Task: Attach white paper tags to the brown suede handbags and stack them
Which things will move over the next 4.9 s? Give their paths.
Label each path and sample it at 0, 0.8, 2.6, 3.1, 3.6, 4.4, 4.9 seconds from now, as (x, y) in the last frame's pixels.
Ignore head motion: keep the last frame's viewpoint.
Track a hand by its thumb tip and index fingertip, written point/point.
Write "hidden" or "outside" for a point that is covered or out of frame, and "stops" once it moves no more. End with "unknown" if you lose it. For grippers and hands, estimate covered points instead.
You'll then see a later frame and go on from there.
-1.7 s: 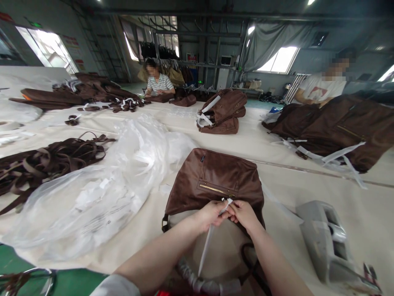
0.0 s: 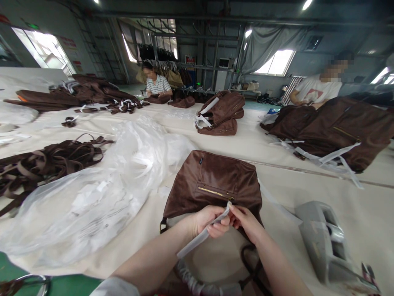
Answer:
brown suede handbag: (214, 186) (215, 188) hidden hidden (217, 192) (220, 191) (220, 191)
white paper strip: (204, 234) (209, 237) (220, 222) stops
white paper strip: hidden hidden hidden hidden (216, 240) (245, 261) (232, 232)
white paper strip: hidden hidden hidden hidden (206, 231) outside (275, 229)
left hand: (229, 214)/(223, 222) (228, 209)/(224, 224) (169, 217)/(178, 213) (133, 185)/(136, 179) outside (234, 248)/(228, 267) (225, 212)/(228, 205)
right hand: (229, 206)/(226, 216) (258, 266)/(255, 236) unknown

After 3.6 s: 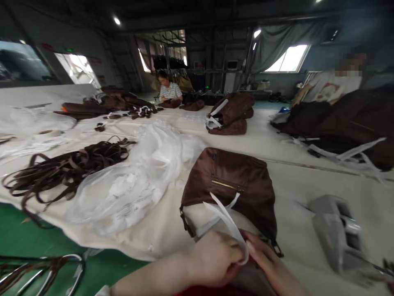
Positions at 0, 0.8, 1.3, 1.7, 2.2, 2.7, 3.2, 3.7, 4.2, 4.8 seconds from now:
white paper strip: (229, 222) (256, 239) (243, 216) (231, 230) (213, 251) (207, 261) (205, 261) (203, 251) (202, 251) (206, 247)
white paper strip: (220, 215) (271, 274) (285, 216) stops
left hand: (238, 269)/(238, 268) (245, 227)/(240, 244) (237, 198)/(239, 194) (232, 200)/(237, 205) (240, 223)/(236, 228) (243, 261)/(241, 259) (237, 266)/(236, 263) (240, 261)/(233, 259) (242, 254)/(230, 253) (247, 240)/(233, 239)
right hand: (248, 244)/(240, 233) (264, 239)/(256, 255) (307, 229)/(306, 220) (268, 250)/(260, 240) (254, 244)/(260, 251) (271, 243)/(273, 239) (268, 236)/(271, 233) (265, 238)/(268, 238) stops

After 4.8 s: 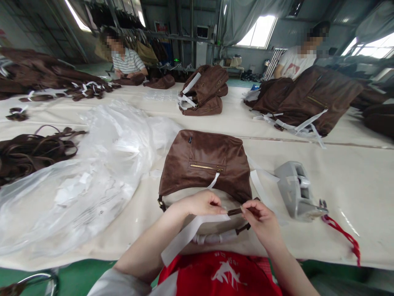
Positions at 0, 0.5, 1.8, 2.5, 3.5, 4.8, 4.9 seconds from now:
white paper strip: (190, 232) (193, 229) (197, 227) (197, 225) (198, 232) (192, 222) (191, 222)
left hand: (228, 215)/(215, 216) (229, 210)/(217, 214) (231, 207)/(229, 209) (231, 209)/(223, 207) (226, 216)/(215, 215) (226, 207)/(218, 210) (225, 206)/(217, 209)
right hand: (243, 210)/(243, 209) (243, 209)/(243, 207) (249, 198)/(251, 197) (247, 198)/(250, 197) (249, 198)/(252, 198) (248, 203)/(249, 202) (249, 204)/(250, 202)

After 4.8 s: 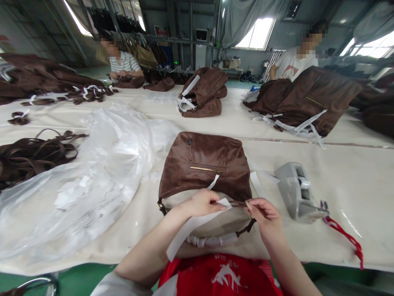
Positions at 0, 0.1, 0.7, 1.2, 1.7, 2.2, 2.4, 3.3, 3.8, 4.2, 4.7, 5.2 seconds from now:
white paper strip: (192, 224) (191, 224) (189, 226) (190, 224) (191, 224) (191, 224) (192, 225) (202, 231) (215, 244) (217, 245) (206, 234) (202, 230)
left hand: (225, 209)/(218, 212) (224, 208)/(217, 211) (222, 208)/(212, 213) (224, 210)/(215, 212) (223, 212)/(214, 212) (224, 214)/(213, 212) (226, 217)/(213, 215) (236, 207)/(224, 216) (242, 207)/(229, 218) (244, 212)/(228, 219) (237, 206)/(226, 215) (238, 216)/(230, 222)
right hand: (248, 205)/(249, 204) (249, 205)/(250, 204) (251, 206)/(251, 204) (252, 203)/(252, 202) (252, 202)/(253, 201) (250, 204)/(250, 203) (241, 207)/(242, 206) (248, 206)/(244, 194) (251, 209)/(241, 196) (249, 208)/(239, 197) (253, 210)/(246, 197) (250, 217)/(241, 205)

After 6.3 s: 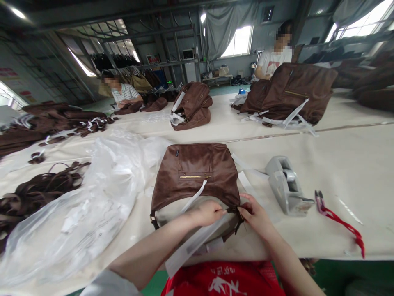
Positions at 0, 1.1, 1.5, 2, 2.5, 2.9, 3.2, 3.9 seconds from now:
white paper strip: (196, 242) (210, 244) (207, 240) (203, 231) (203, 244) (201, 245) (201, 243) (198, 245)
left hand: (226, 211)/(217, 222) (233, 206)/(230, 216) (234, 206)/(234, 214) (231, 205)/(228, 214) (228, 209)/(227, 211) (227, 213)/(231, 214) (228, 212)/(229, 215) (228, 212)/(227, 218)
right hand: (240, 208)/(238, 196) (240, 206)/(239, 196) (247, 208)/(247, 203) (236, 210)/(233, 209) (233, 208)/(232, 209) (233, 212)/(224, 206) (232, 211)/(226, 209) (257, 206)/(253, 200)

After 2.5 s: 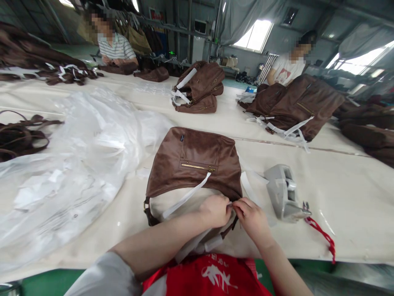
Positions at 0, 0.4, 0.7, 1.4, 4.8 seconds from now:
white paper strip: (200, 238) (198, 239) (197, 237) (196, 239) (231, 206)
left hand: (230, 208)/(227, 208) (228, 211)/(230, 212) (229, 210)/(228, 213) (231, 210)/(229, 216) (227, 206)/(228, 209)
right hand: (236, 207)/(233, 208) (236, 212)/(228, 204) (236, 210)/(229, 208) (264, 210)/(259, 203) (238, 205)/(240, 216)

